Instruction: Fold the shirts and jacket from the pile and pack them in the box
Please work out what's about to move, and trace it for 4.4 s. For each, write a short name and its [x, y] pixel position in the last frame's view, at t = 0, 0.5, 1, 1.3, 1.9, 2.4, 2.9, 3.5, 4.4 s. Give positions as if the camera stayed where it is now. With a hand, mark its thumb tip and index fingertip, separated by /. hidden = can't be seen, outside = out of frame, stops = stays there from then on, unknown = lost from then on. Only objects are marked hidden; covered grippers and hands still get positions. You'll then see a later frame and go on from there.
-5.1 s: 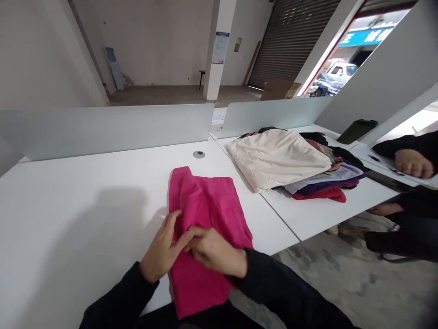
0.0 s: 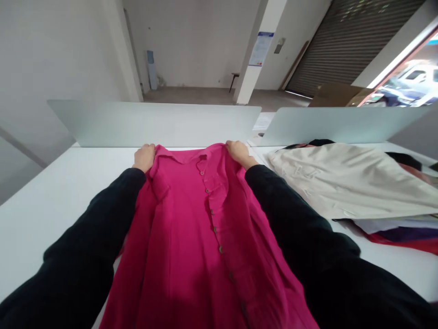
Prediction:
pink button-up shirt: [198, 242] [196, 235] [196, 232] [196, 240] [203, 253] [200, 251] [201, 253] [202, 248] [202, 248]
left hand: [157, 149]/[155, 150] [158, 143]/[154, 146] [160, 145]/[154, 143] [150, 160]/[144, 149] outside outside outside outside/[132, 300] [152, 163]/[143, 156]
right hand: [227, 146]/[228, 147] [226, 142]/[226, 144] [227, 144]/[225, 143] [222, 156]/[217, 151] [192, 189]/[192, 191] [156, 183]/[155, 177] [200, 174]/[197, 164] [234, 288]/[212, 266] [266, 314]/[248, 283]

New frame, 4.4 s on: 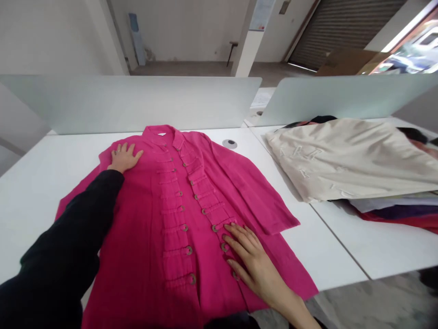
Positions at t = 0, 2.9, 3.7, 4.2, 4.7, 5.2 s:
pink button-up shirt: [186, 219] [177, 216] stops
right hand: [229, 258]/[220, 241] outside [179, 150]/[178, 142] [185, 143]/[187, 137] [188, 140]/[191, 133] [237, 205]/[228, 190]

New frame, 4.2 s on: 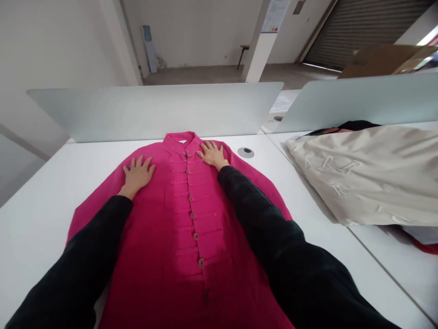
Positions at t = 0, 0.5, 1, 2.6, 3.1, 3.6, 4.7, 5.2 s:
pink button-up shirt: [192, 227] [192, 227] [192, 227] [190, 218] [194, 223] [194, 221] [193, 230] hidden
left hand: [153, 165]/[150, 158] [159, 156]/[156, 149] [180, 176]/[179, 164] [264, 191]/[258, 173] [248, 170]/[242, 160] [140, 149]/[157, 155] [88, 190]/[87, 188] unknown
right hand: [198, 151]/[200, 144] [201, 147]/[204, 140] [262, 226]/[249, 207] [288, 180]/[284, 180] [304, 103]/[286, 113] [170, 177]/[169, 165] [224, 184]/[218, 180] [225, 184]/[219, 180]

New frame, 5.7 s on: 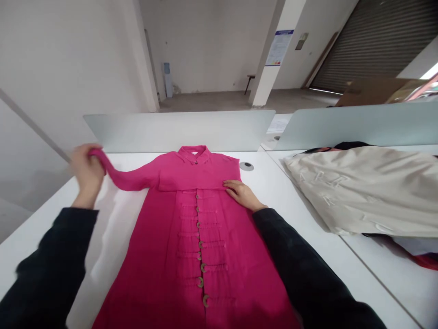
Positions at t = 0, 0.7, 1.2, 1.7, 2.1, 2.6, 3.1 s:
right hand: [227, 190]/[221, 188] [220, 189]/[219, 181] [219, 164]/[216, 165] unknown

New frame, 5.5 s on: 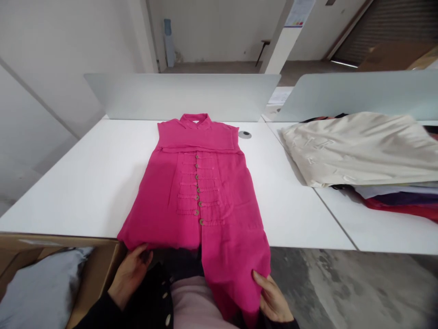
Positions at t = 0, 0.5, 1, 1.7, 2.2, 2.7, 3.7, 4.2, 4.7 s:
pink button-up shirt: [198, 194] [197, 194] [198, 195] [202, 201] [199, 157] [197, 150] [197, 169] [197, 177] [197, 183]

